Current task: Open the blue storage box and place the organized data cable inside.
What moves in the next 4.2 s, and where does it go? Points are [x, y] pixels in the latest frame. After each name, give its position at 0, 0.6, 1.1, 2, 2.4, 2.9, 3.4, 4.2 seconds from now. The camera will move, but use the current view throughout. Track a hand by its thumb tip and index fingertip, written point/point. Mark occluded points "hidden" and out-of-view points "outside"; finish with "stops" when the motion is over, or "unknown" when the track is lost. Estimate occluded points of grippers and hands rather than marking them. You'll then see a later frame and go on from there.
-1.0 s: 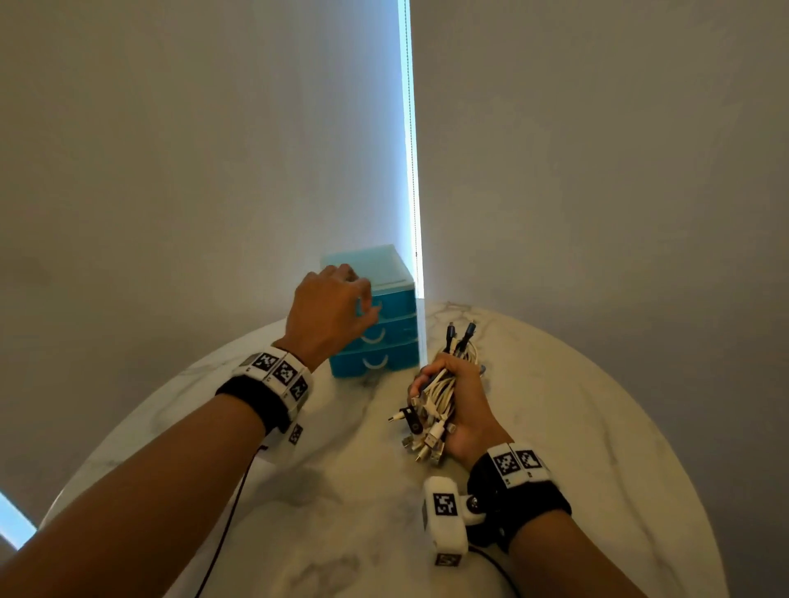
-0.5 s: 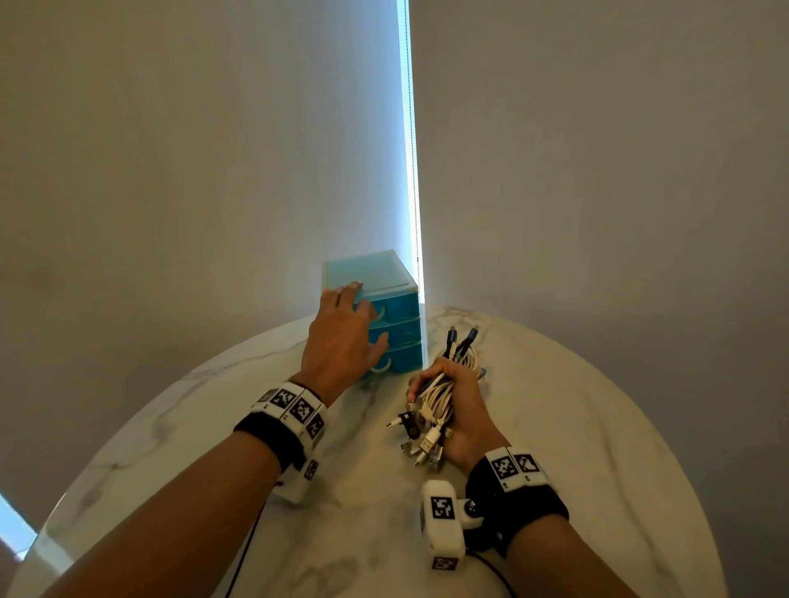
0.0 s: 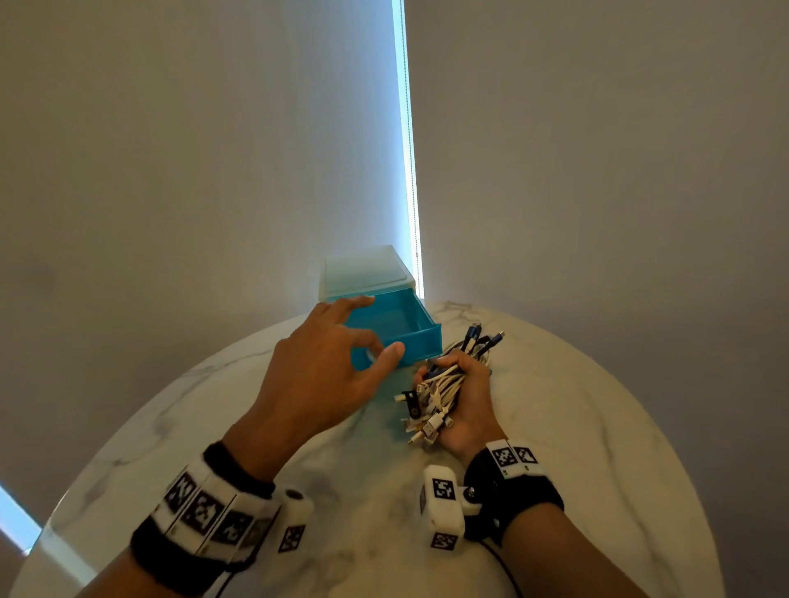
blue plastic drawer storage box: [375, 308] [365, 308] [342, 337] [312, 369] [315, 366] [323, 367] stops
bundle of data cables: [444, 386] [459, 386] [516, 333] [369, 344] [408, 372] [365, 352] [368, 353] [358, 355]
left hand: [402, 349]/[383, 367] [330, 306]/[352, 293] [348, 332]/[354, 300] [322, 322]/[330, 305] [331, 326]/[327, 303] [331, 298]/[332, 290] [347, 346]/[333, 296] [343, 352]/[337, 293]
right hand: [434, 360]/[426, 360] [439, 367]/[444, 367] [487, 339]/[494, 342] [372, 377]/[365, 320] [416, 403]/[400, 377] [367, 384]/[371, 335] [393, 382]/[387, 337] [344, 374]/[377, 339]

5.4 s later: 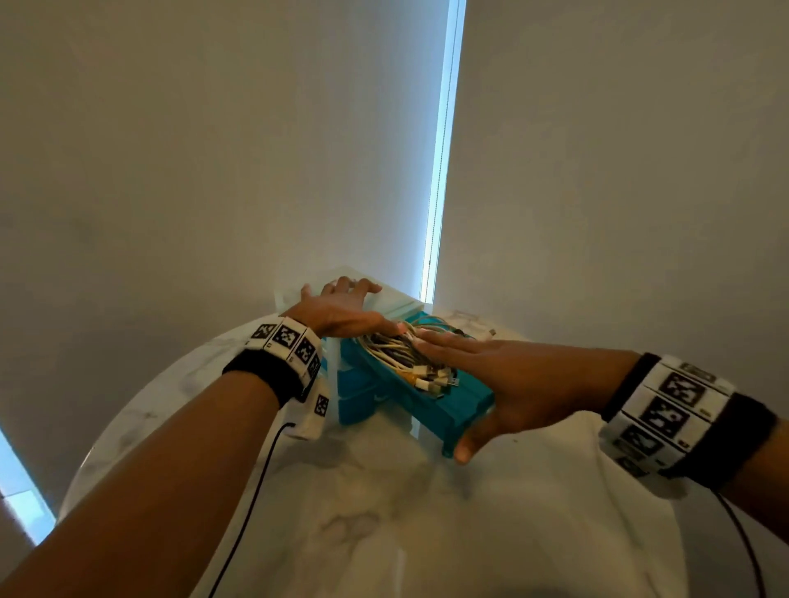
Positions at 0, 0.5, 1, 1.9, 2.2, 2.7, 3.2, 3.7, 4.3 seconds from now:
bundle of data cables: [408, 359] [398, 354] [403, 346] [378, 340] [367, 339] [351, 337] [362, 335] [372, 334] hidden
left hand: [399, 328]/[375, 288] [405, 318]/[373, 288] [398, 319]/[375, 287] [376, 295]/[382, 293] [376, 296]/[380, 293] [381, 285]/[380, 289] [374, 281]/[386, 295] [376, 294]/[378, 290] [376, 344]/[382, 294]
right hand: [459, 451]/[416, 334] [425, 430]/[400, 332] [421, 424]/[409, 308] [370, 383]/[389, 317] [377, 361]/[378, 336] [371, 360]/[358, 344] [369, 364]/[345, 338] [390, 347]/[404, 338] [385, 331]/[399, 295]

